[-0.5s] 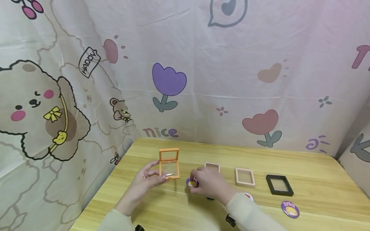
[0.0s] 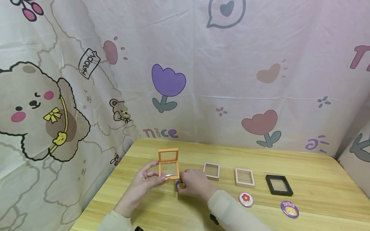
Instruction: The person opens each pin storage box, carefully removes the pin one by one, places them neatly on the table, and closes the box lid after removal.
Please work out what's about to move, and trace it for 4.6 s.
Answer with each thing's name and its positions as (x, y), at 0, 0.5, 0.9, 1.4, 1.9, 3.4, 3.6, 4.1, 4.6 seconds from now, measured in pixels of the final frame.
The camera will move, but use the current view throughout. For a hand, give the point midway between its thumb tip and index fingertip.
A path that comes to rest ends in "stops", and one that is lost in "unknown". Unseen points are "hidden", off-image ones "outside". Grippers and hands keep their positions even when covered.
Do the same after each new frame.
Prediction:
orange pin storage box: (169, 166) (169, 166) (169, 166) (175, 168) (187, 175) (193, 179) stops
left hand: (157, 171) (157, 171) (157, 171) (164, 173) (176, 179) (183, 181) (182, 180) (183, 180) (184, 177)
right hand: (178, 189) (178, 192) (177, 189) (188, 172) (197, 163) (200, 172) (199, 174) (199, 179) (200, 179)

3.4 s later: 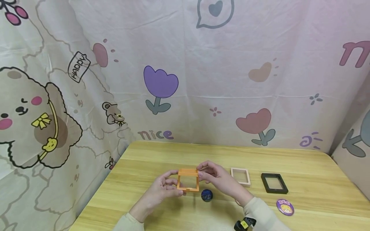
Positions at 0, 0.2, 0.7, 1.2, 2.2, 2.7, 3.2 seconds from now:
orange pin storage box: (188, 180) (188, 180) (188, 179) (189, 180) (188, 181) (179, 170) (179, 168)
left hand: (177, 183) (177, 182) (178, 182) (179, 179) (184, 183) (174, 172) (174, 170)
right hand: (195, 173) (194, 175) (193, 180) (195, 180) (192, 181) (200, 181) (208, 184)

